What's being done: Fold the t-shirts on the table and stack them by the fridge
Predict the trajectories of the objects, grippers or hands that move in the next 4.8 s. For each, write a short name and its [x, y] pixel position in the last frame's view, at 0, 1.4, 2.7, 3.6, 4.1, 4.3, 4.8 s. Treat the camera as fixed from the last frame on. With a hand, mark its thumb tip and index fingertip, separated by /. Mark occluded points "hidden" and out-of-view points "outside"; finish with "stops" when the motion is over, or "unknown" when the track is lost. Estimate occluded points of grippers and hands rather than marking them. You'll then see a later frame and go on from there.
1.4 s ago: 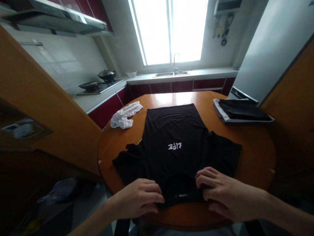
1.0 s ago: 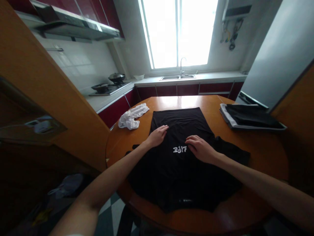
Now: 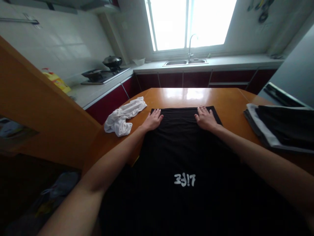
left hand: [162, 116]/[161, 111] [181, 125]/[179, 116] [184, 118]/[183, 111] [169, 112]/[166, 106] [182, 121]/[180, 114] [181, 128]/[183, 119] [183, 141]/[182, 130]
right hand: [195, 115]/[198, 108] [183, 124]/[185, 116] [211, 111]/[216, 107] [195, 116]/[197, 109] [187, 119]/[189, 111] [183, 128]/[183, 119] [184, 145]/[183, 133]

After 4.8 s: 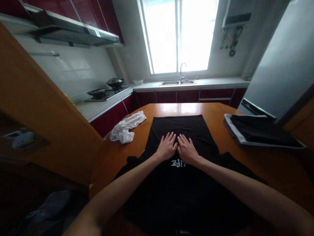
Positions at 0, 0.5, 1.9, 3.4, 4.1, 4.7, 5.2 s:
left hand: [177, 144]/[177, 135] [169, 140]/[164, 133] [163, 138]/[157, 133] [153, 122]/[155, 120] [153, 117]/[153, 117] [156, 115]/[155, 115] [158, 115]/[154, 113]
right hand: [178, 147]/[177, 138] [175, 147]/[178, 138] [181, 150]/[182, 141] [196, 144]/[200, 136] stops

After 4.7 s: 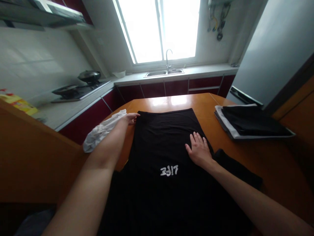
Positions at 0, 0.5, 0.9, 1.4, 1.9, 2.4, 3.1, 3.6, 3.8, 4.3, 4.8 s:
left hand: [141, 114]/[140, 115] [142, 113]/[138, 112] [155, 118]/[152, 114] [156, 119]/[153, 114] [156, 119]/[153, 114] [158, 127]/[158, 119] [177, 187]/[178, 163] [173, 218]/[173, 171] [172, 225]/[173, 174] [170, 191]/[170, 165] [116, 164]/[112, 153]
right hand: [187, 144]/[191, 134] [187, 144]/[191, 134] [187, 144]/[191, 134] [180, 118]/[182, 114] [184, 113]/[189, 109] [181, 123]/[181, 114] [175, 180]/[174, 159] [178, 213]/[172, 175] [179, 218]/[171, 177] [181, 188]/[172, 171] [181, 184]/[175, 173]

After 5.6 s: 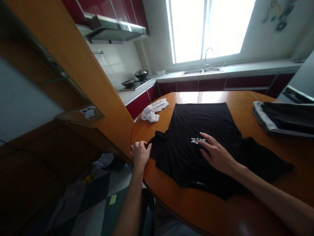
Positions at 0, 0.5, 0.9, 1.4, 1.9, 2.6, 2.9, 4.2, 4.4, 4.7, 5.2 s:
left hand: [150, 144]/[146, 145] [150, 144]/[148, 142] [147, 145]/[149, 140] [181, 135]/[183, 128] [164, 124]/[165, 122] [170, 129]/[172, 128] [170, 128]/[172, 127] [165, 125]/[169, 124] [165, 125]/[168, 124] [166, 126]/[169, 124] [169, 127]/[171, 126]
right hand: [203, 150]/[196, 142] [203, 149]/[196, 142] [203, 146]/[197, 141] [185, 133]/[181, 132] [182, 138]/[180, 141] [184, 149]/[180, 145] [188, 152]/[181, 146] [179, 136]/[180, 134] [179, 132]/[178, 131] [180, 134]/[177, 133] [179, 182]/[174, 169]

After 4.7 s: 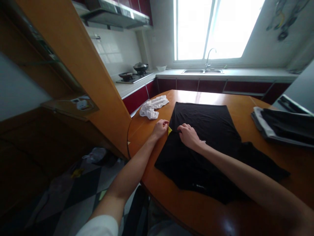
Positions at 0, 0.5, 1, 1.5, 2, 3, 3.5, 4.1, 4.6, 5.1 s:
left hand: [166, 124]/[169, 123] [169, 125]/[171, 124] [165, 123]/[169, 122] [181, 134]/[179, 126] [186, 137]/[186, 129] [179, 130]/[183, 129] [183, 136]/[184, 128] [185, 135]/[186, 128] [168, 126]/[166, 128] [166, 122]/[166, 122]
right hand: [180, 134]/[177, 132] [178, 184]/[173, 170] [180, 174]/[177, 160] [180, 173]/[179, 157] stops

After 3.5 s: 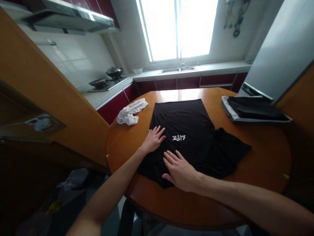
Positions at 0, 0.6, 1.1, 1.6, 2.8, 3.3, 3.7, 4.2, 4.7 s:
left hand: [165, 136]/[165, 128] [166, 135]/[167, 128] [149, 129]/[148, 132] [146, 127]/[146, 126] [174, 127]/[173, 117] [198, 133]/[200, 131] [195, 130]/[194, 124] [201, 145]/[201, 135] [196, 143]/[201, 137]
right hand: [162, 176]/[162, 159] [162, 176]/[162, 159] [163, 176]/[162, 159] [164, 175]/[162, 159] [243, 142]/[247, 141] [236, 141]/[238, 142] [200, 146]/[200, 144] [208, 122]/[206, 123] [210, 121]/[210, 122]

